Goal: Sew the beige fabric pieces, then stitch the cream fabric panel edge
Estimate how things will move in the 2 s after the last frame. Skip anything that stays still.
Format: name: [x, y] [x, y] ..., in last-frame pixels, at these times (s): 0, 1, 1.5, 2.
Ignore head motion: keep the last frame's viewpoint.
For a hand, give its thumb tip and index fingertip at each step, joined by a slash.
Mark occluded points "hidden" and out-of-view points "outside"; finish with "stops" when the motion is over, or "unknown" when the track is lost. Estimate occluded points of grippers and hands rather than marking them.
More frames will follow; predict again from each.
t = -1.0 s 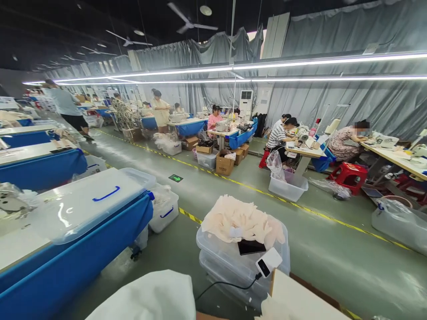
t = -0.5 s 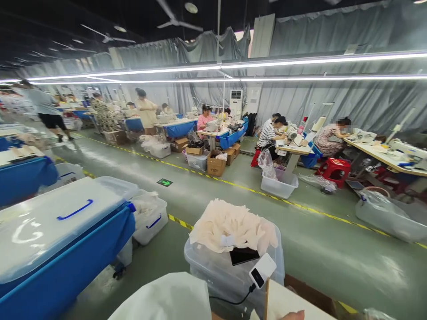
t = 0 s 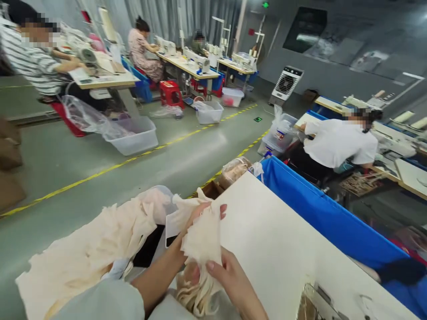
stack of beige fabric pieces: [200, 253] [240, 220] [263, 204] [246, 217]
right hand: [207, 259]/[196, 263] [237, 255]/[227, 240] [255, 225]/[246, 221] [236, 242]/[231, 232]

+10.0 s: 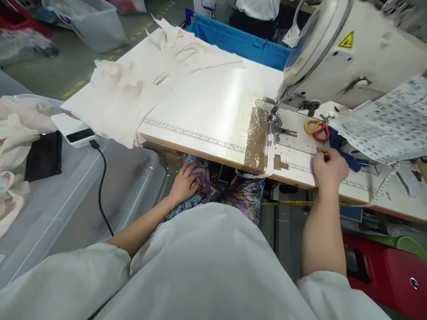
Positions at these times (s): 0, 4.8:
left hand: [197, 181]/[202, 175] [132, 76]/[134, 90]

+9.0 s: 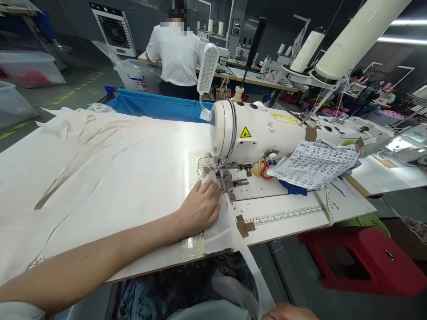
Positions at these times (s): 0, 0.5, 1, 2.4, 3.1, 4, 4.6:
thin cream fabric panel: [225, 224] [227, 219] [231, 219] [221, 227] [225, 220] [208, 224] [222, 199]
wooden-handled awl: hidden hidden [268, 278] [241, 255] [243, 254] [225, 247] [233, 197]
left hand: [220, 203]/[222, 191] [219, 204]/[222, 191] [219, 203]/[222, 192] [215, 192]/[219, 182] [216, 202]/[222, 190] [207, 181]/[214, 184] [216, 183]/[216, 183]

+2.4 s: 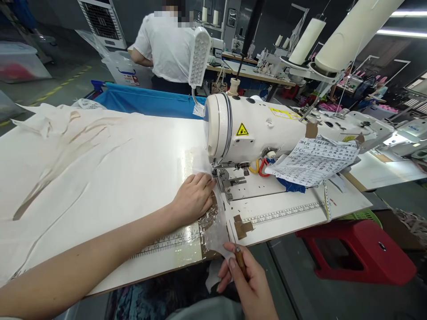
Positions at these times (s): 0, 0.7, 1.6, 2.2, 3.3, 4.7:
thin cream fabric panel: [218, 229] [221, 222] [203, 228] [219, 199] [211, 187] [231, 227]
wooden-handled awl: [239, 258] [241, 257] [221, 257] [230, 197] [223, 193] [254, 276]
left hand: [211, 193]/[215, 182] [212, 202]/[218, 190] [203, 181]/[210, 184] [212, 183]/[213, 183] [213, 181]/[213, 182] [210, 190]/[216, 186]
right hand: [231, 255]/[222, 245] [233, 252]/[225, 244] [219, 271]/[203, 250] [231, 205]/[231, 196] [225, 203]/[220, 193] [249, 274]/[236, 269]

